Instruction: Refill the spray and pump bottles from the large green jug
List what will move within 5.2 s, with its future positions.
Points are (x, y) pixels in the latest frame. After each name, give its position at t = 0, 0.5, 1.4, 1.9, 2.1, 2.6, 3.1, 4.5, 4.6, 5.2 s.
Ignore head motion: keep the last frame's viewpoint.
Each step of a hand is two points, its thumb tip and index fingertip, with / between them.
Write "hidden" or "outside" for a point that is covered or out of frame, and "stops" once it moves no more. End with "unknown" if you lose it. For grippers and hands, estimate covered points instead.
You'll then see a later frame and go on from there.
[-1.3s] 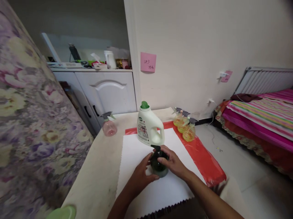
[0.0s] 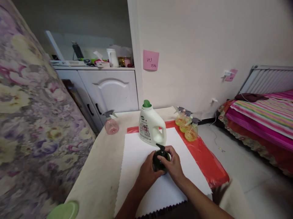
dark green pump bottle: (161, 161) (161, 160) (162, 161) (162, 160) (163, 160) (162, 161) (186, 150) (200, 141) stops
left hand: (161, 172)/(157, 151) (163, 171)/(157, 150) (164, 172)/(159, 151) (164, 170)/(159, 151) (163, 173)/(157, 150) (158, 171)/(159, 153) (154, 171)/(156, 156) (151, 169)/(155, 161) stops
right hand: (160, 155)/(163, 152) (161, 156)/(160, 151) (163, 157)/(158, 150) (162, 156)/(160, 151) (160, 161)/(163, 148) (157, 171)/(168, 150) (182, 159)/(189, 142) (199, 146)/(203, 134) stops

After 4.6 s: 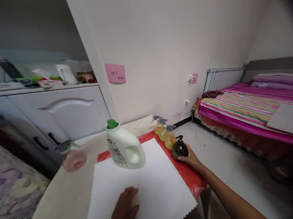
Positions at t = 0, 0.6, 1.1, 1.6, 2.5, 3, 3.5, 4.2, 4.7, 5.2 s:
left hand: (133, 205)/(137, 190) (132, 206)/(137, 191) (133, 210)/(139, 193) (130, 209)/(125, 193) outside/(123, 199) outside/(124, 199) (132, 218)/(125, 199) outside/(110, 215) (121, 207)/(104, 204) (119, 209)/(104, 205)
right hand: (179, 157)/(181, 142) (180, 158)/(179, 142) (181, 159)/(182, 142) (173, 188)/(170, 174) (164, 203)/(162, 185) (165, 201)/(160, 184) (161, 208)/(155, 191) (161, 209)/(155, 191) (161, 209)/(155, 192) (164, 205)/(159, 185)

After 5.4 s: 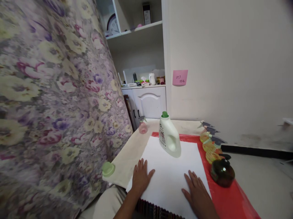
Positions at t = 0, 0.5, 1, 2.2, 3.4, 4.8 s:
left hand: (153, 170)/(146, 160) (152, 176)/(146, 165) (156, 178)/(151, 166) (158, 177)/(153, 165) (178, 209)/(176, 180) (183, 210)/(183, 185)
right hand: (183, 190)/(185, 175) (179, 194)/(178, 178) (177, 204)/(172, 187) (185, 211)/(172, 190) (183, 204)/(176, 190) (196, 208)/(189, 191)

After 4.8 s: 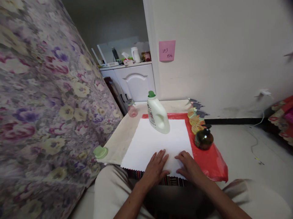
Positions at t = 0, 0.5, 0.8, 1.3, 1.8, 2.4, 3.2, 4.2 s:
left hand: (169, 173)/(169, 156) (168, 172)/(173, 158) (173, 174)/(176, 158) (183, 172)/(186, 159) (175, 173)/(171, 152) (149, 153)/(144, 144) (143, 150)/(137, 142) (143, 150)/(137, 143)
right hand: (179, 170)/(174, 159) (178, 171)/(174, 162) (172, 165)/(172, 163) (171, 160)/(174, 163) (173, 154)/(176, 160) (171, 156)/(176, 163) (171, 159)/(175, 164) (168, 166)/(173, 170)

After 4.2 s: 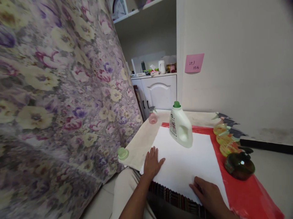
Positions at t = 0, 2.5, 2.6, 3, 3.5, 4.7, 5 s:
pink translucent bottle: (153, 119) (156, 133) (160, 139) (179, 161) (188, 168) (184, 181) (185, 181)
grey and green spray head: (152, 109) (150, 119) (153, 125) (179, 146) (189, 150) (185, 155) (185, 155)
left hand: (163, 159)/(157, 149) (156, 130)/(153, 126) (161, 137)/(156, 132) (182, 164)/(175, 149) (188, 164)/(184, 153) (189, 165)/(188, 159) (185, 164)/(186, 160)

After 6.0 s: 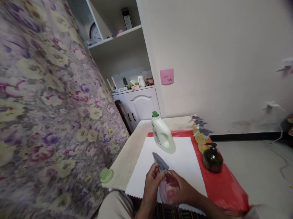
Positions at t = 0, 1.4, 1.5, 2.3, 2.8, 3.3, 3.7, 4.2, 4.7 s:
pink translucent bottle: (169, 189) (169, 187) (169, 187) (171, 181) (171, 179) (165, 170) (159, 166) stops
grey and green spray head: (161, 164) (144, 156) (139, 155) (144, 150) (146, 152) stops
left hand: (166, 171)/(165, 166) (148, 161)/(148, 154) (146, 160)/(146, 153) (147, 154)/(146, 152) (145, 158)/(145, 153) (148, 168)/(150, 162) (148, 168)/(149, 163) (148, 168)/(150, 161) (150, 160)/(154, 157)
right hand: (170, 206)/(164, 174) (170, 207)/(165, 175) (170, 206)/(165, 175) (171, 194)/(169, 167) (170, 190)/(170, 165) (163, 181)/(166, 159) (155, 175)/(161, 156) (169, 159)/(173, 150) (163, 138)/(166, 136)

